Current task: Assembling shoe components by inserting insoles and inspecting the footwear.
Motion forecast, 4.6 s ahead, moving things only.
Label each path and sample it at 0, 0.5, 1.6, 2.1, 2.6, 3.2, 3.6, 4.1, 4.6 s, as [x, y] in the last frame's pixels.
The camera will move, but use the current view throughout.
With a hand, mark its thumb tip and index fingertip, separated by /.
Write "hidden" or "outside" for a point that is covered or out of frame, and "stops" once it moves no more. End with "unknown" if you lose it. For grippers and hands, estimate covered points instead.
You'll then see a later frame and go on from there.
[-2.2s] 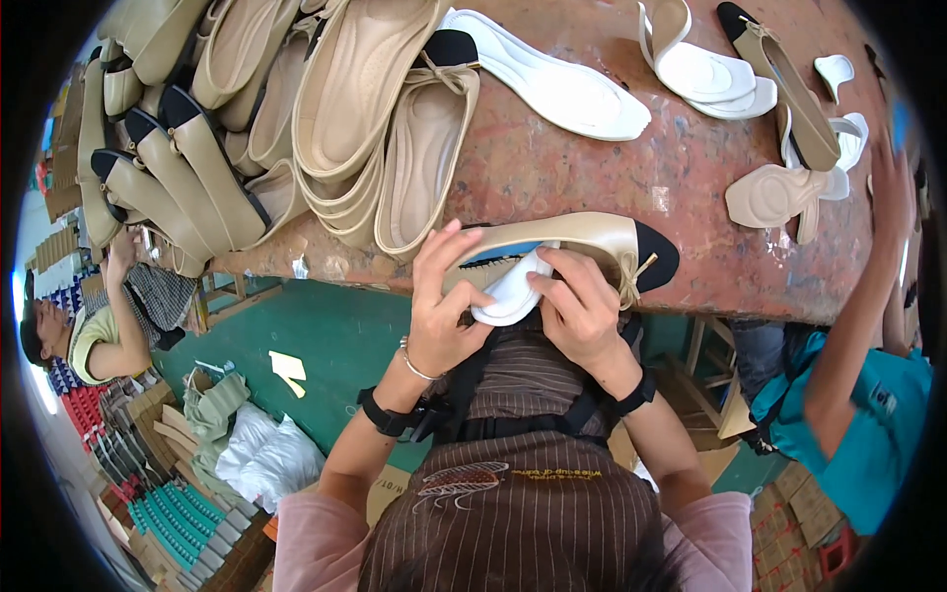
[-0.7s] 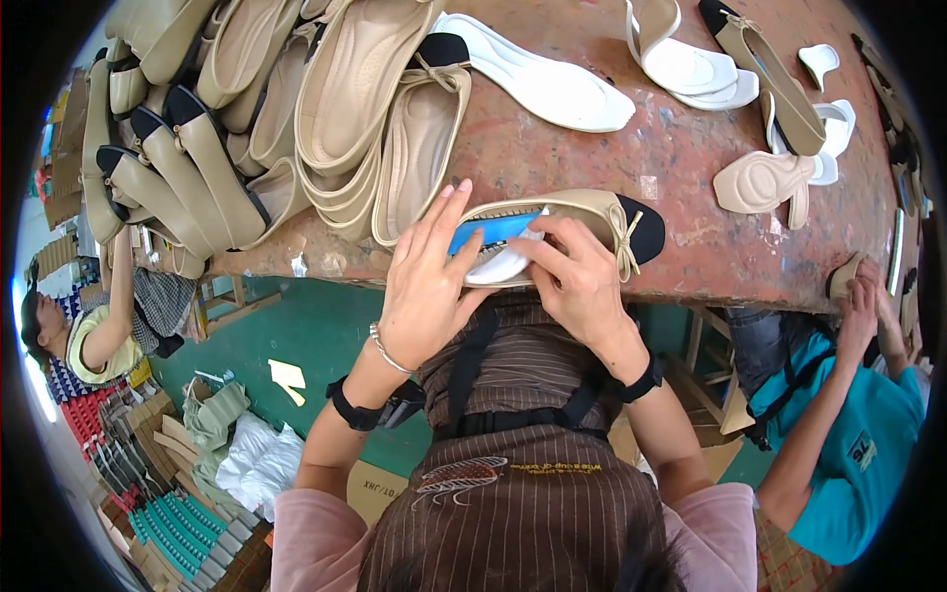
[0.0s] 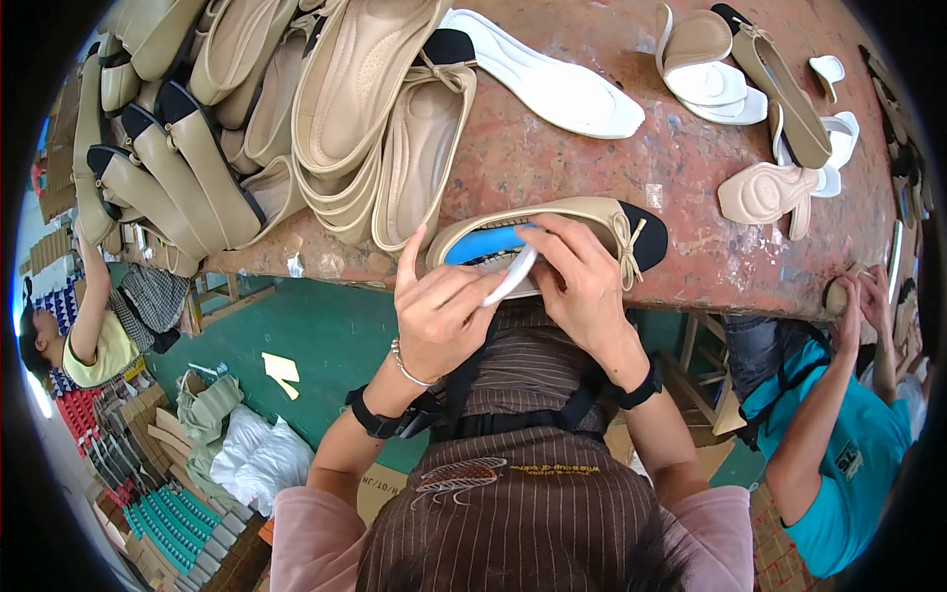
beige flat shoe with black toe: [550, 241] [559, 245] [559, 242] [566, 243] [567, 244] [571, 249] [573, 252] [569, 246] [573, 242]
beige insole with white underside: [512, 275] [511, 257] [628, 250] [534, 251] [545, 247] [551, 256] [560, 257] [542, 250] [534, 245]
left hand: [487, 285]/[505, 272] [498, 264]/[494, 271] [543, 305]/[548, 248] [529, 305]/[546, 261] [528, 301]/[476, 205] [492, 287]/[518, 215] [498, 274]/[510, 221] [497, 268]/[504, 206] [496, 265]/[497, 196]
right hand: [538, 262]/[524, 235] [545, 269]/[530, 207] [618, 252]/[615, 225] [568, 284]/[569, 234] [533, 312]/[514, 243] [540, 280]/[495, 244] [525, 285]/[501, 249] [550, 268]/[563, 233] [531, 215]/[538, 209]

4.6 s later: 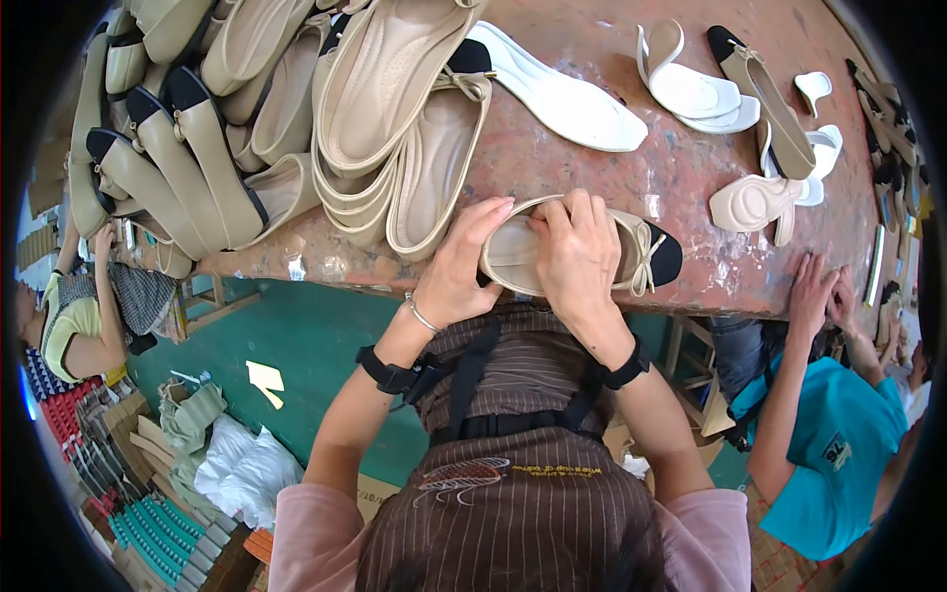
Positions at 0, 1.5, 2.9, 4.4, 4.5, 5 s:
beige flat shoe with black toe: [577, 249] [664, 246] hidden hidden hidden hidden
beige insole with white underside: [540, 252] [641, 271] hidden hidden hidden hidden
beige flat shoe with black toe: hidden [722, 48] [722, 48] [416, 195] [416, 196] [411, 175]
left hand: [501, 270]/[509, 203] [515, 262]/[511, 203] [386, 185]/[343, 124] [490, 343]/[430, 237] [489, 341]/[430, 237] [435, 299]/[362, 200]
right hand: [537, 222]/[544, 216] [660, 286]/[653, 273] [677, 157]/[676, 136] [534, 272]/[542, 262] [535, 275]/[543, 266] [592, 287]/[596, 281]

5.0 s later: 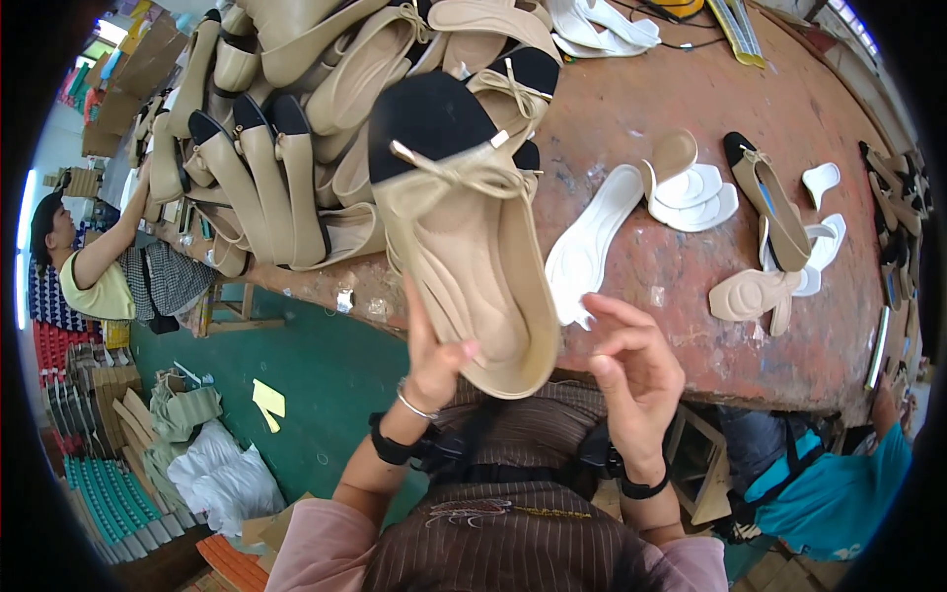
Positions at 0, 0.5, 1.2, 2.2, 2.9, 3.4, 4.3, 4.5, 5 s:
beige flat shoe with black toe: [466, 244] [481, 127] [414, 121] [477, 108] [369, 75] hidden [527, 189] stops
stack of nested beige flats: [513, 96] [513, 96] [415, 175] [399, 110] [252, 125] hidden [220, 16] stops
beige flat shoe with black toe: [488, 234] [488, 234] [496, 231] [416, 160] [371, 143] hidden hidden hidden hidden
curled beige and white insole: hidden hidden hidden hidden hidden hidden [170, 119] [164, 133] [145, 191]
left hand: [468, 344]/[420, 256] [431, 150]/[437, 106] [390, 187]/[395, 126] [468, 231]/[383, 183] [359, 237]/[271, 191] unknown
right hand: [592, 348]/[596, 344] [577, 341]/[581, 315] [505, 274]/[514, 252] [434, 191]/[468, 135] [586, 298]/[588, 256] [580, 315]/[582, 271] [588, 308]/[598, 273] [577, 292]/[587, 253] [713, 260]/[717, 242]

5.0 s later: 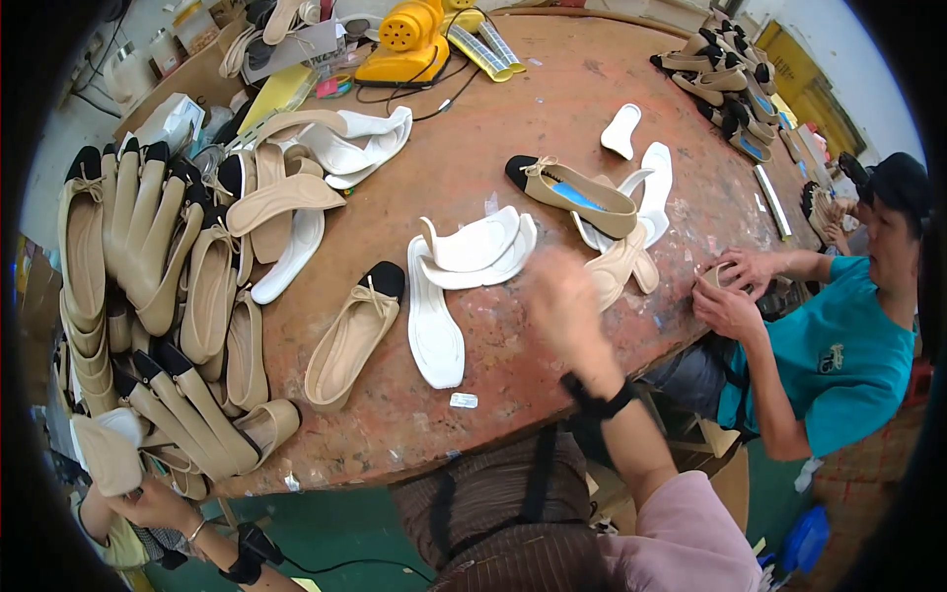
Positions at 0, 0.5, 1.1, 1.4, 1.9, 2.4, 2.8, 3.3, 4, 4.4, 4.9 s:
beige flat shoe with black toe: hidden hidden hidden hidden [634, 248] [634, 248] [565, 249] [291, 377] [297, 382] [296, 375] [287, 405]
beige flat shoe with black toe: [352, 337] [352, 337] [352, 337] [352, 337] [352, 337] [305, 380] [303, 385] [314, 395] [325, 405] [324, 400] [351, 406]
curled beige and white insole: [109, 451] [378, 235] [412, 189] stops
beige flat shoe with blue lining: [574, 195] [584, 179] [425, 412] [462, 428] [446, 401] [446, 401] [446, 401] [443, 406] [446, 377] [451, 347] [477, 340]
beige padded insole: [613, 269] [613, 269] [608, 270] [568, 233] [517, 249] stops
left hand: [120, 454]/[105, 461] [329, 319]/[311, 268] [417, 448]/[399, 390] [442, 450]/[443, 399] [366, 385]/[354, 362] [329, 431]/[316, 433] [431, 432]/[408, 394] [316, 423]/[277, 371] [290, 445]/[270, 395] [294, 439]/[286, 403] [314, 465]/[300, 416]
right hand: [543, 283]/[537, 267] [605, 215]/[615, 206] [624, 281]/[633, 264] [571, 262]/[583, 229] [526, 320]/[524, 301] [538, 324]/[534, 308] [581, 289]/[581, 280] [462, 437]/[448, 425] [459, 410]/[463, 403] [464, 394]/[464, 372] [484, 398]/[481, 367]

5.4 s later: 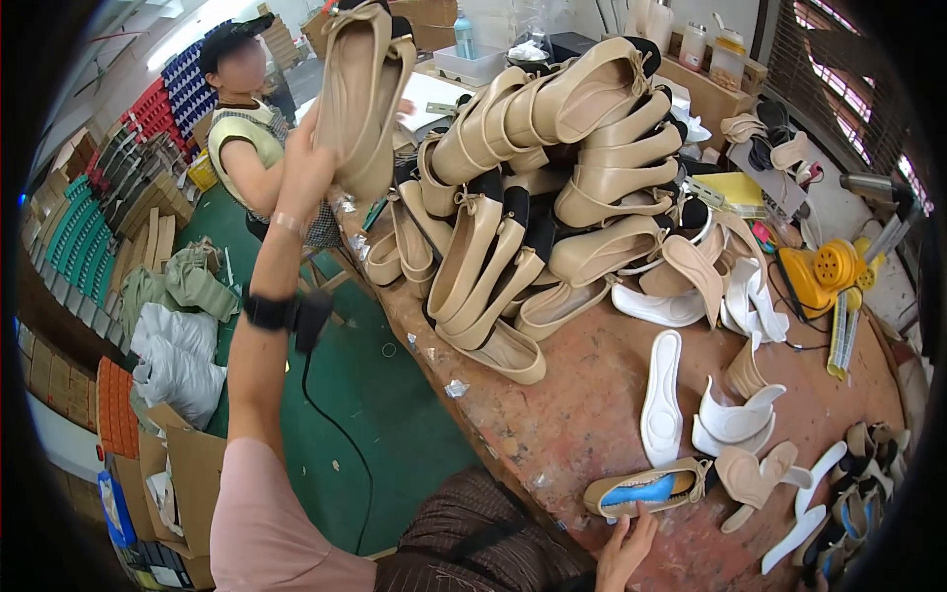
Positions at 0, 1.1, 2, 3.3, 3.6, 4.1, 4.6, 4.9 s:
beige flat shoe with blue lining: [648, 488] [629, 481] [563, 466] [686, 353] stops
beige padded insole: [752, 474] [752, 474] [752, 474] [722, 456] [750, 407] [740, 444] stops
beige insole with white underside: hidden hidden hidden [673, 527] [680, 574] outside outside [684, 570]
beige flat shoe with blue lining: hidden [814, 456] [814, 456] [814, 456] [814, 456] [813, 453] [577, 497] [562, 497]
left hand: [333, 148]/[333, 89] [387, 155]/[388, 137] [541, 476]/[567, 457] [705, 463]/[692, 478] [754, 394]/[737, 380] [833, 501]/[839, 458] [527, 484]/[539, 480] [518, 481]/[547, 474]
right hand: [623, 516]/[641, 503] [608, 510]/[619, 505] [685, 529]/[698, 521] [675, 538]/[687, 524] [679, 570]/[684, 561] outside/[689, 581] outside/[716, 567] [714, 571]/[707, 542]

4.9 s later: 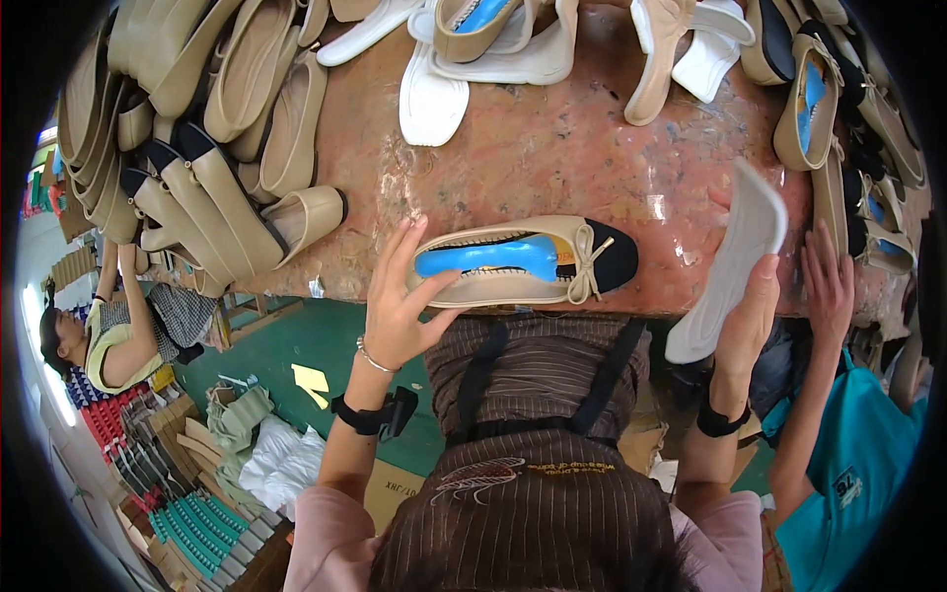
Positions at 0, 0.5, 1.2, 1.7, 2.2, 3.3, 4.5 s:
beige insole with white underside: [732, 263] [598, 251] [531, 275] [538, 271] [547, 228] [569, 238] [556, 236]
beige flat shoe with blue lining: [521, 263] [496, 269] [520, 263] [527, 263] [543, 234] [578, 221] [560, 223]
left hand: [448, 304]/[456, 275] [470, 307]/[453, 245] [490, 322]/[375, 254] [448, 284]/[453, 246] [501, 298]/[469, 256] [566, 339]/[560, 297] [559, 344]/[565, 297]
right hand: [779, 252]/[736, 198] [581, 280]/[569, 244] [474, 290]/[463, 266] [472, 304]/[447, 283] [535, 267]/[511, 249] [575, 237]/[574, 183] [555, 198]/[565, 179]

